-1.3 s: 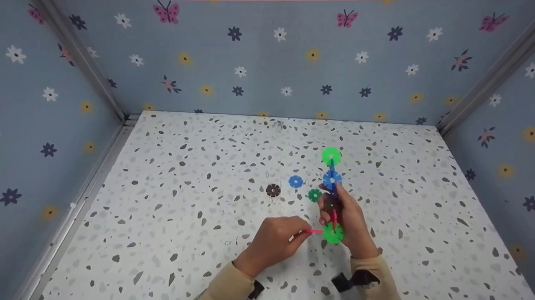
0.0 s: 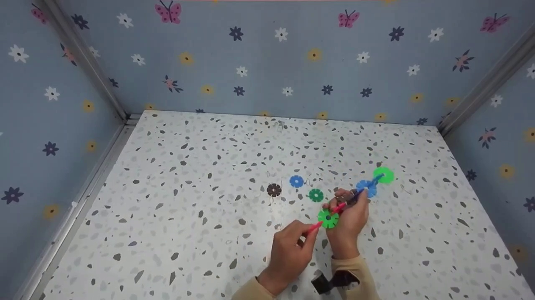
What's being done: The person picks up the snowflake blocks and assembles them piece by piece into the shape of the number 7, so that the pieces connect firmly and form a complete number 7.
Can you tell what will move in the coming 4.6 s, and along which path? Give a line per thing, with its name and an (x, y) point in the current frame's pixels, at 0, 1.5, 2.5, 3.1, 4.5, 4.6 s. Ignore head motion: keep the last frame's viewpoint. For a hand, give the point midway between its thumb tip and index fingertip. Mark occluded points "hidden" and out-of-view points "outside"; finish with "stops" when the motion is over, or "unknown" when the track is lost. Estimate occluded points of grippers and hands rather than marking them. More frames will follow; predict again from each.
multicolored snowflake block chain: (349, 199) (370, 194) (393, 189) (383, 190) (382, 193) (379, 193)
pink snowflake block: (315, 227) (343, 223) (360, 217) (353, 222) (351, 225) (349, 225)
dark blue snowflake block: hidden (333, 217) (311, 227) (334, 235) stops
left hand: (311, 225) (326, 213) (308, 227) (328, 233) stops
right hand: (350, 187) (372, 176) (392, 172) (376, 178) (373, 186) (371, 187)

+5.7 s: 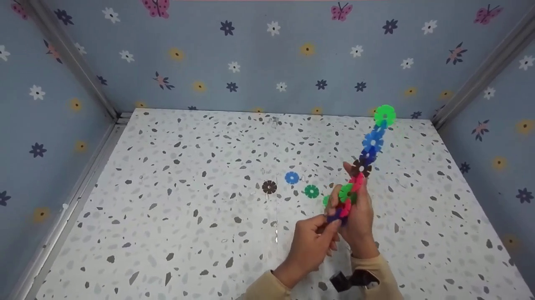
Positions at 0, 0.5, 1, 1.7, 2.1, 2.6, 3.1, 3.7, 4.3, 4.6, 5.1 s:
multicolored snowflake block chain: (362, 168) (380, 164) (371, 165) (358, 166) (354, 169) (339, 172) (333, 176) (323, 179) (333, 173) stops
pink snowflake block: (346, 208) (362, 206) (358, 207) (351, 209) hidden hidden hidden hidden hidden hidden hidden
dark blue snowflake block: (336, 218) (354, 217) (351, 217) (348, 220) (340, 223) (335, 227) (332, 231) (327, 234) (328, 226) (329, 225) (331, 223)
light blue snowflake block: (349, 222) (349, 222) (339, 219) (322, 215) (320, 221) (322, 227) (321, 233) (318, 235) (316, 223) stops
left hand: (332, 223) (335, 219) (342, 215) (322, 212) (314, 216) (313, 221) (312, 227) (308, 231) (274, 197) unknown
right hand: (348, 167) (365, 164) (356, 167) (345, 179) (325, 189) (313, 192) (310, 198) (304, 202) (308, 193) unknown

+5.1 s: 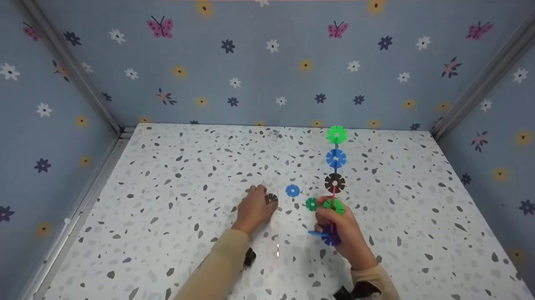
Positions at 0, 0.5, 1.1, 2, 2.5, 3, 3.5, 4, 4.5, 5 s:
multicolored snowflake block chain: (334, 183) (335, 182) (335, 182) (332, 184) (331, 184) (338, 187) (338, 189) (338, 190) (345, 190) (357, 185)
dark blue snowflake block: (332, 237) (331, 236) (331, 236) (331, 237) (329, 239) (330, 241) (330, 244) (330, 245) (337, 245) (347, 238)
light blue snowflake block: (318, 234) (318, 233) (319, 232) (319, 233) (318, 238) (321, 239) (319, 241) (318, 243) (325, 242) (336, 234)
brown snowflake block: (271, 199) (272, 205) (289, 222) (299, 230) (300, 234) (303, 235) (305, 237) (304, 238) (311, 237) (320, 230)
left hand: (266, 194) (268, 202) (285, 219) (293, 219) (295, 222) (299, 225) (300, 228) (300, 229) (305, 227) (308, 217)
right hand: (312, 202) (311, 201) (312, 202) (313, 204) (310, 205) (313, 210) (313, 215) (314, 217) (322, 218) (331, 207)

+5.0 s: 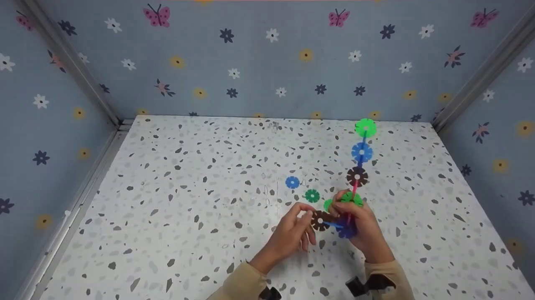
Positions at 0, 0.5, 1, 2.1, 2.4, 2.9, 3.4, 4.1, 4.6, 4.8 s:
multicolored snowflake block chain: (357, 177) (371, 172) (368, 174) (335, 161) (335, 161) (320, 160) (329, 159) (329, 160) (338, 161) (345, 165)
pink snowflake block: hidden hidden hidden (355, 196) (352, 194) (351, 192) (356, 194) (354, 196) (362, 189) (368, 189)
dark blue snowflake block: (346, 228) (357, 223) (352, 224) (356, 208) (361, 204) (361, 199) (361, 203) (362, 206) (371, 198) (377, 197)
light blue snowflake block: (336, 225) (346, 217) (339, 217) (342, 210) (346, 212) (349, 211) (352, 213) (349, 214) (354, 208) hidden
brown snowflake block: (320, 221) (331, 211) (326, 211) (329, 215) (333, 219) (337, 220) (338, 222) (337, 222) (346, 216) (352, 216)
light green snowflake block: (329, 205) hidden hidden (314, 219) (321, 224) (328, 228) (331, 230) (331, 228) (335, 219) (341, 219)
left hand: (308, 208) (324, 206) (327, 209) (309, 218) (316, 221) (323, 227) (323, 226) (322, 226) (331, 219) (327, 218)
right hand: (330, 198) (347, 189) (341, 193) (339, 190) (338, 191) (347, 187) (351, 192) (348, 195) (349, 188) (354, 189)

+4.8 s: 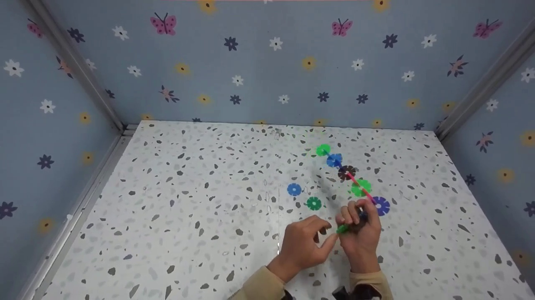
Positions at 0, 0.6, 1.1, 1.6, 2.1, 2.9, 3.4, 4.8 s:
multicolored snowflake block chain: (347, 173) (356, 170) (356, 168) (351, 167) (347, 166) (334, 171) (325, 170) (339, 169)
pink snowflake block: (370, 197) (376, 197) (376, 195) (372, 194) (369, 196) (358, 196) (351, 192) (362, 193)
dark blue snowflake block: (380, 206) (385, 207) (384, 205) (382, 205) (378, 206) (368, 205) (361, 201) (371, 201)
dark green snowflake block: (313, 203) (316, 204) (313, 229) (318, 230) (323, 234) (323, 239) (321, 236) (328, 232)
left hand: (328, 227) (311, 197) (311, 225) (314, 229) (317, 230) (318, 242) (317, 235) (290, 190)
right hand: (356, 198) (358, 202) (355, 201) (354, 202) (350, 204) (342, 208) (337, 206) (346, 200)

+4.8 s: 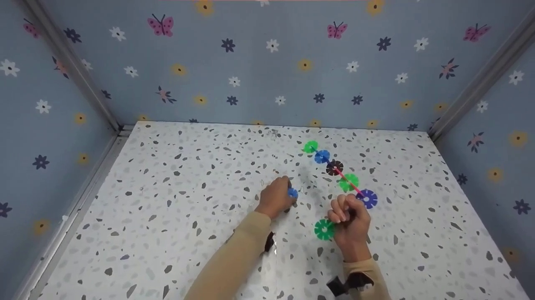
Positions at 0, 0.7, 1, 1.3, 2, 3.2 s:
multicolored snowflake block chain: (334, 168) (341, 166) (343, 168) (345, 168) (331, 170) (273, 225)
pink snowflake block: (357, 191) (362, 188) (364, 189) (365, 190) (356, 191) (301, 204)
dark blue snowflake block: (366, 199) (371, 197) (373, 198) (374, 198) (365, 200) (311, 198)
light green snowflake block: hidden (338, 220) (337, 219) (338, 219) hidden (329, 234)
dark green snowflake block: (324, 229) (327, 224) (327, 223) (327, 224) (321, 228) (338, 246)
light blue snowflake block: (293, 193) (303, 221) (309, 229) (314, 230) (310, 234) (346, 262)
left hand: (287, 189) (299, 220) (303, 230) (307, 232) (303, 233) (277, 214)
right hand: (341, 198) (346, 195) (347, 194) (348, 196) (337, 200) (304, 205)

